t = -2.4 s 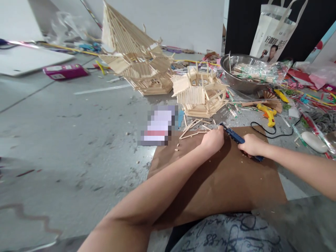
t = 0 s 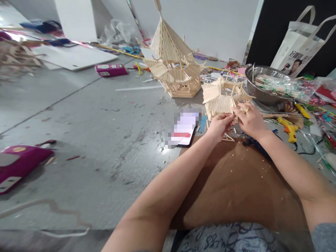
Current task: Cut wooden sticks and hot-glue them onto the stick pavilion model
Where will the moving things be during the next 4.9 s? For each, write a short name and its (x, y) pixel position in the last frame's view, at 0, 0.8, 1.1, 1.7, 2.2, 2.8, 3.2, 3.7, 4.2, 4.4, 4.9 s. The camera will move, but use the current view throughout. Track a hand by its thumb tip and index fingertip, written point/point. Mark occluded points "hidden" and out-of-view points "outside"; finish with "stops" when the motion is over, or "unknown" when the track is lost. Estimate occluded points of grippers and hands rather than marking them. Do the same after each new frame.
blue ratchet cutter: (252, 142) (252, 142) (252, 142) (260, 139) (262, 133) (273, 130) (272, 131) (277, 134) (271, 136) (271, 135) (308, 126)
short wooden stick: (234, 115) (247, 132) (249, 131) (243, 127) (235, 130) (241, 134) (248, 142) (245, 136) (246, 146) (248, 147) (283, 130)
left hand: (235, 115)/(234, 118) (247, 133)/(245, 135) (252, 138)/(250, 139) (249, 128)/(244, 133) (241, 131)/(238, 136) (248, 139)/(242, 143) (254, 146)/(249, 151) (251, 141)/(247, 146) (255, 147)/(247, 148) (255, 149)/(248, 151) (285, 230)/(291, 206)
right hand: (238, 116)/(232, 109) (250, 133)/(250, 133) (252, 134)/(252, 136) (257, 146)/(263, 146) (264, 141)/(266, 140) (266, 141)/(268, 142) (263, 141)/(262, 138) (262, 144)/(260, 139) (253, 148)/(253, 144) (253, 148)/(253, 144) (287, 128)/(290, 125)

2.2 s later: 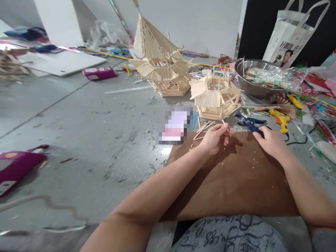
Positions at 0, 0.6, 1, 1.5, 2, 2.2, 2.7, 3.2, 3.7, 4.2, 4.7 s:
blue ratchet cutter: (252, 125) (259, 121) (259, 123) (264, 124) (258, 127) (258, 127) (293, 114) (300, 107) (287, 100) (260, 114) (247, 121)
short wooden stick: (224, 124) (229, 128) (236, 135) (233, 130) (234, 139) (237, 140) (271, 121) (273, 117) (260, 111) (241, 132) (231, 126)
left hand: (229, 124)/(228, 130) (235, 132)/(231, 136) (241, 139)/(238, 144) (238, 134)/(236, 140) (243, 140)/(236, 141) (243, 141)/(237, 144) (274, 217)/(282, 194) (259, 150)/(263, 141) (254, 192)/(264, 178) (235, 127)/(235, 134) (233, 128)/(232, 136)
right hand: (255, 134)/(257, 133) (254, 133)/(257, 134) (253, 133)/(252, 130) (251, 136)/(249, 131) (242, 141)/(243, 137) (242, 141)/(242, 137) (274, 118)/(278, 115) (278, 114)/(280, 110) (265, 108)/(265, 105) (246, 127)/(247, 122) (243, 133)/(245, 122)

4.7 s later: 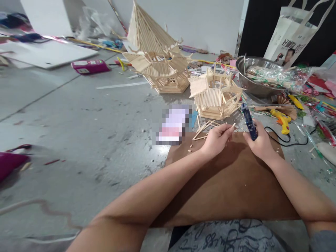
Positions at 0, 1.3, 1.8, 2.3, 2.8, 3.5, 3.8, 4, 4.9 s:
blue ratchet cutter: (249, 122) (239, 130) stops
left hand: (235, 129)/(234, 136) (231, 133)/(232, 139) stops
right hand: (244, 133)/(247, 122) (245, 140)/(245, 128) (245, 140)/(245, 132) (244, 140)/(245, 126) stops

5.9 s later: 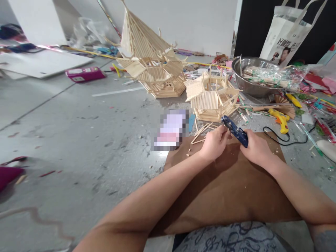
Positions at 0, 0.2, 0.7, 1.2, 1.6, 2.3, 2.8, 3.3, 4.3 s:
blue ratchet cutter: (237, 131) (239, 132) (246, 124) (237, 131) (237, 130) (237, 131) (242, 126) (240, 130) (240, 131)
right hand: (244, 145)/(242, 134) (248, 147)/(242, 139) (250, 139)/(247, 127) (246, 143)/(245, 129) (246, 141)/(246, 129) (245, 141)/(246, 135) (247, 137)/(249, 124) (245, 140)/(244, 127) (245, 141)/(244, 129)

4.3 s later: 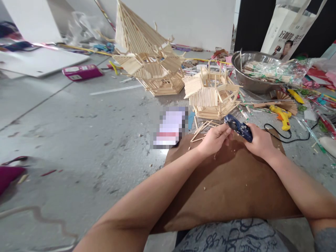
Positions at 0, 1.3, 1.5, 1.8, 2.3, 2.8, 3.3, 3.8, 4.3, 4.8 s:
blue ratchet cutter: (240, 128) (239, 128) (239, 128) (238, 128) (239, 126) (241, 124) (240, 126) (240, 127) (242, 126) (258, 117)
left hand: (233, 129)/(230, 138) (232, 128)/(229, 137) (232, 128)/(229, 137) (233, 129)/(230, 139) (233, 127)/(230, 138) (229, 127)/(225, 135) (226, 130)/(225, 137) (225, 131)/(223, 137) (229, 131)/(223, 139) (233, 135)/(225, 138)
right hand: (246, 138)/(244, 126) (246, 138)/(244, 125) (245, 138)/(244, 125) (245, 139)/(244, 127) (243, 138)/(245, 134) (248, 136)/(247, 123) (249, 135)/(248, 123) (249, 134)/(248, 125) (247, 135)/(250, 129) (246, 130)/(247, 127)

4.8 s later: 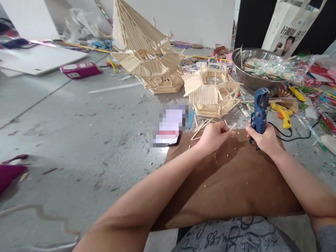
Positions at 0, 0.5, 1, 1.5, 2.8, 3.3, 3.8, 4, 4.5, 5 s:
blue ratchet cutter: (259, 115) (256, 118) (241, 123) (239, 126) (239, 126) (244, 123) (242, 125) stops
short wooden stick: (232, 128) (240, 134) (232, 127) (229, 125) (232, 126) (222, 115) (218, 104) (221, 104) stops
left hand: (233, 133)/(226, 136) (241, 140)/(240, 143) (233, 128)/(233, 133) (232, 129)/(231, 132) (234, 130)/(232, 133) (225, 119)/(224, 120) (220, 108)/(219, 113) (221, 106)/(221, 111) (220, 102)/(220, 108) (221, 105)/(220, 108)
right hand: (246, 128)/(248, 125) (241, 132)/(244, 129) (246, 135)/(245, 122) (245, 136)/(244, 123) (245, 135)/(247, 131) (245, 130)/(254, 124) stops

